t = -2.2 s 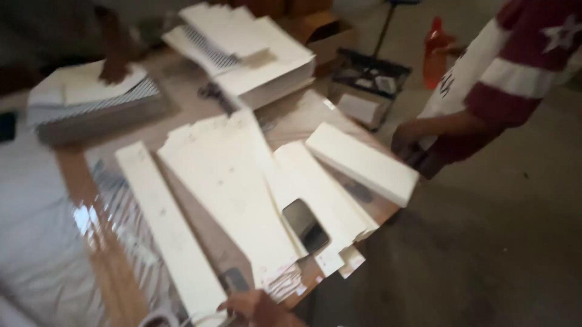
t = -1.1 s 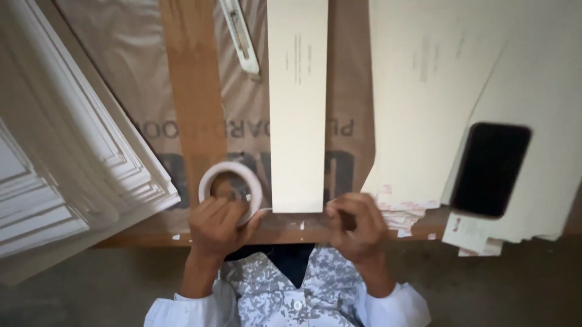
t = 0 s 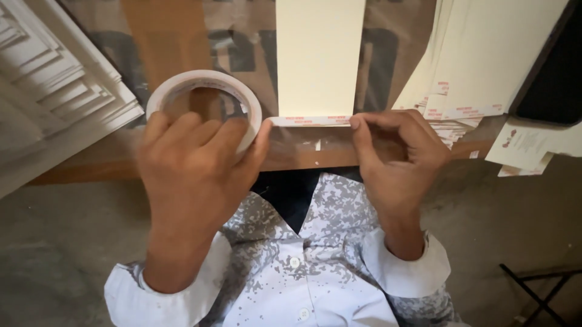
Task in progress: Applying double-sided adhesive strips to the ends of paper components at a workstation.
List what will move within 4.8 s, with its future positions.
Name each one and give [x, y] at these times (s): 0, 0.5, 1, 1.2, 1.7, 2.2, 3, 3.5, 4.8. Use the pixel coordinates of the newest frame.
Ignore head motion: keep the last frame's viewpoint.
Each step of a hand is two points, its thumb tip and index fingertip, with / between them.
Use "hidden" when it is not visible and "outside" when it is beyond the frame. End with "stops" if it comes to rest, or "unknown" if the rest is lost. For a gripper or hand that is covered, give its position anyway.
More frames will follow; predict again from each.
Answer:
roll of double-sided tape: [204, 116] [205, 119] [202, 118] [202, 117] [202, 116] [202, 115] [206, 114] [209, 113] [223, 197]
left hand: [266, 127]/[244, 136] [265, 128]/[242, 140] [263, 128]/[240, 137] [264, 128]/[240, 139] [265, 127]/[238, 142] [266, 128]/[241, 137] [266, 127]/[239, 145] [267, 125]/[245, 146] [175, 186]/[222, 199]
right hand: [358, 118]/[365, 117] [355, 118]/[361, 122] [349, 116]/[355, 117] [352, 119]/[358, 115] [348, 118]/[354, 110] [345, 117]/[351, 115] [333, 139]/[328, 120] [307, 145]/[297, 122] [325, 178]/[354, 106]

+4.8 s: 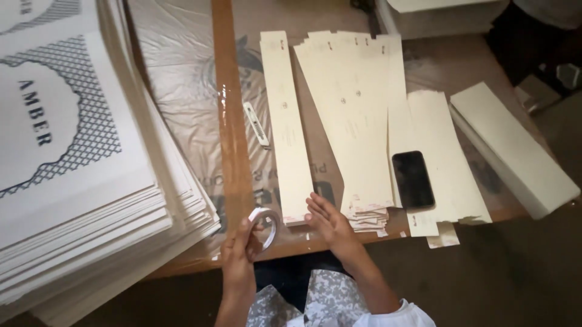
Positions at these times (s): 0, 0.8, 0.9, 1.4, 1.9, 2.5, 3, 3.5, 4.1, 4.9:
roll of double-sided tape: [262, 230] [248, 230] [248, 232] [257, 207] [275, 203] [279, 200] [272, 211] [256, 193] stops
long cream paper strip: [286, 127] [286, 127] [293, 123] [328, 103] [346, 93] [345, 158] stops
left hand: [244, 223]/[261, 234] [245, 237]/[252, 234] [245, 240]/[251, 238] [260, 209]/[266, 213] [272, 212]/[275, 209] [294, 219]/[292, 210] [289, 228]/[283, 220] [278, 201]/[271, 198] [280, 201]/[272, 201] [279, 202]/[271, 203]
right hand: [305, 220]/[314, 194] [310, 221]/[304, 199] [317, 219]/[305, 199] [373, 194]/[365, 183] [364, 197]/[359, 181] [303, 205]/[303, 189] [329, 214]/[331, 213] [321, 201]/[321, 200] [318, 197]/[320, 197] [314, 196]/[317, 196]

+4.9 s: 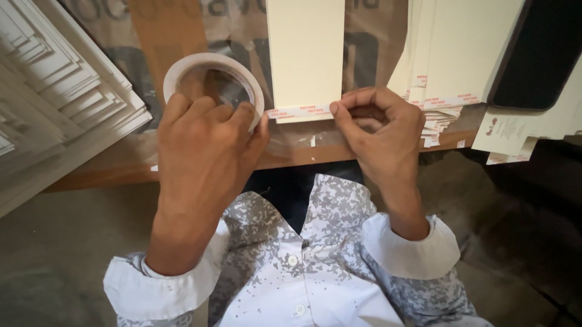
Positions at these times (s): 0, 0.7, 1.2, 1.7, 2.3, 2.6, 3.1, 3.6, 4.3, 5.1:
roll of double-sided tape: [214, 94] [214, 95] [216, 94] [222, 99] [219, 134] [173, 178] [185, 180] [214, 148] [260, 143] [209, 109]
long cream paper strip: [306, 55] [306, 55] [306, 55] [306, 55] [306, 55] [306, 55] outside outside [449, 43] [449, 43]
left hand: [264, 119]/[247, 120] [264, 119]/[244, 127] [266, 114]/[243, 129] [271, 120]/[250, 136] [273, 151]/[260, 148] [223, 183]/[208, 177] [232, 178]/[216, 172] [252, 157]/[241, 142] [297, 185]/[290, 156] [259, 116]/[237, 124]
right hand: [337, 103]/[342, 101] [333, 118]/[329, 106] [327, 134]/[317, 111] [330, 140]/[292, 110] [314, 150]/[297, 105] [308, 134]/[324, 83] [378, 129]/[361, 101] [469, 143]/[465, 115] [313, 164]/[321, 137] [345, 109]/[346, 105]

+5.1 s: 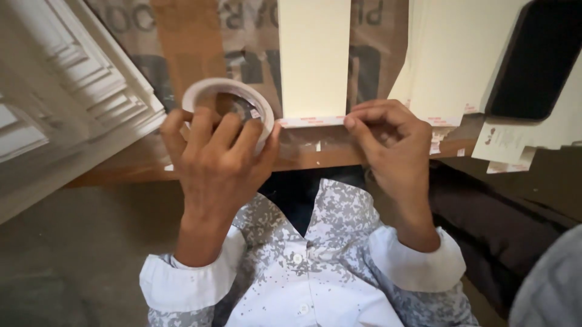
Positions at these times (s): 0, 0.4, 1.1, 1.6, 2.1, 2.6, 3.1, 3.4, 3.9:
roll of double-sided tape: [228, 116] [226, 108] [227, 108] [230, 111] [226, 109] [226, 119] [227, 119] [233, 122] [182, 164]
left hand: [272, 124]/[253, 130] [269, 121]/[252, 131] [268, 122]/[250, 136] [269, 124]/[251, 130] [271, 125]/[252, 129] [270, 128]/[252, 137] [269, 130]/[253, 139] [277, 129]/[258, 143] [235, 167]/[221, 172]
right hand: [349, 120]/[350, 116] [342, 116]/[345, 115] [339, 116]/[344, 114] [368, 134]/[387, 124] [356, 143]/[368, 128] [331, 131]/[330, 113] [318, 146]/[302, 122] [330, 142]/[293, 118] [311, 141]/[309, 102]

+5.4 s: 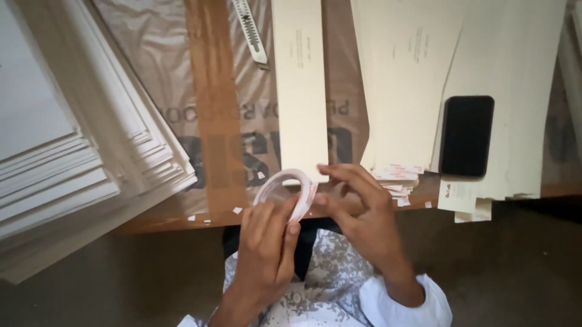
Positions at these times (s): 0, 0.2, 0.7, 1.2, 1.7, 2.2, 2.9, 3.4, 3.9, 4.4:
roll of double-sided tape: [285, 197] [278, 202] [242, 201] [236, 175] [236, 175] [237, 172] [239, 172] [247, 178] [217, 228] [226, 226]
long cream paper strip: [300, 77] [300, 77] [300, 77] [300, 77] [300, 77] [300, 77] [300, 77] [300, 77] [300, 77] [311, 44]
left hand: [293, 221]/[297, 195] [294, 226]/[293, 201] [269, 213]/[261, 207] [269, 185]/[258, 182] [269, 184]/[260, 180] [270, 183]/[261, 180] [269, 185]/[261, 187] [277, 193]/[272, 192] [255, 231]/[245, 227] [260, 228]/[249, 223]
right hand: [317, 200]/[321, 172] [315, 202]/[321, 191] [336, 212]/[343, 208] [329, 177]/[332, 177] [323, 176]/[328, 173] [321, 176]/[327, 177] [311, 196]/[290, 180] [303, 203]/[287, 173] [296, 194]/[297, 157] [364, 194]/[350, 171]

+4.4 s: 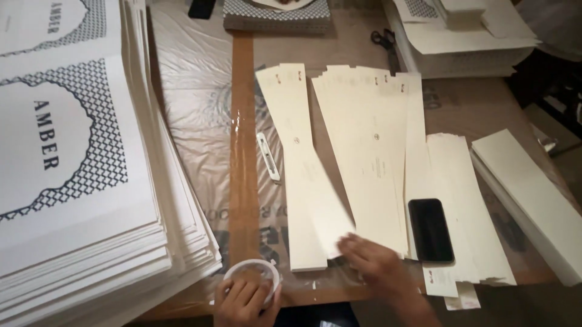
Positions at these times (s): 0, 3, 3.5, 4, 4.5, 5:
roll of double-sided tape: [251, 283] [277, 267] [271, 249] [289, 252] [292, 257] [255, 247]
long cream paper strip: [305, 165] [342, 156] stops
left hand: [275, 286]/[267, 280] [283, 260]/[283, 260] [264, 260]/[272, 251] [289, 270]/[294, 259] [300, 273]/[301, 261] [277, 251]/[268, 250]
right hand: [351, 262]/[338, 243] outside [339, 276]/[345, 262] [325, 271]/[326, 250] [323, 266]/[323, 258] [334, 250]/[335, 249]

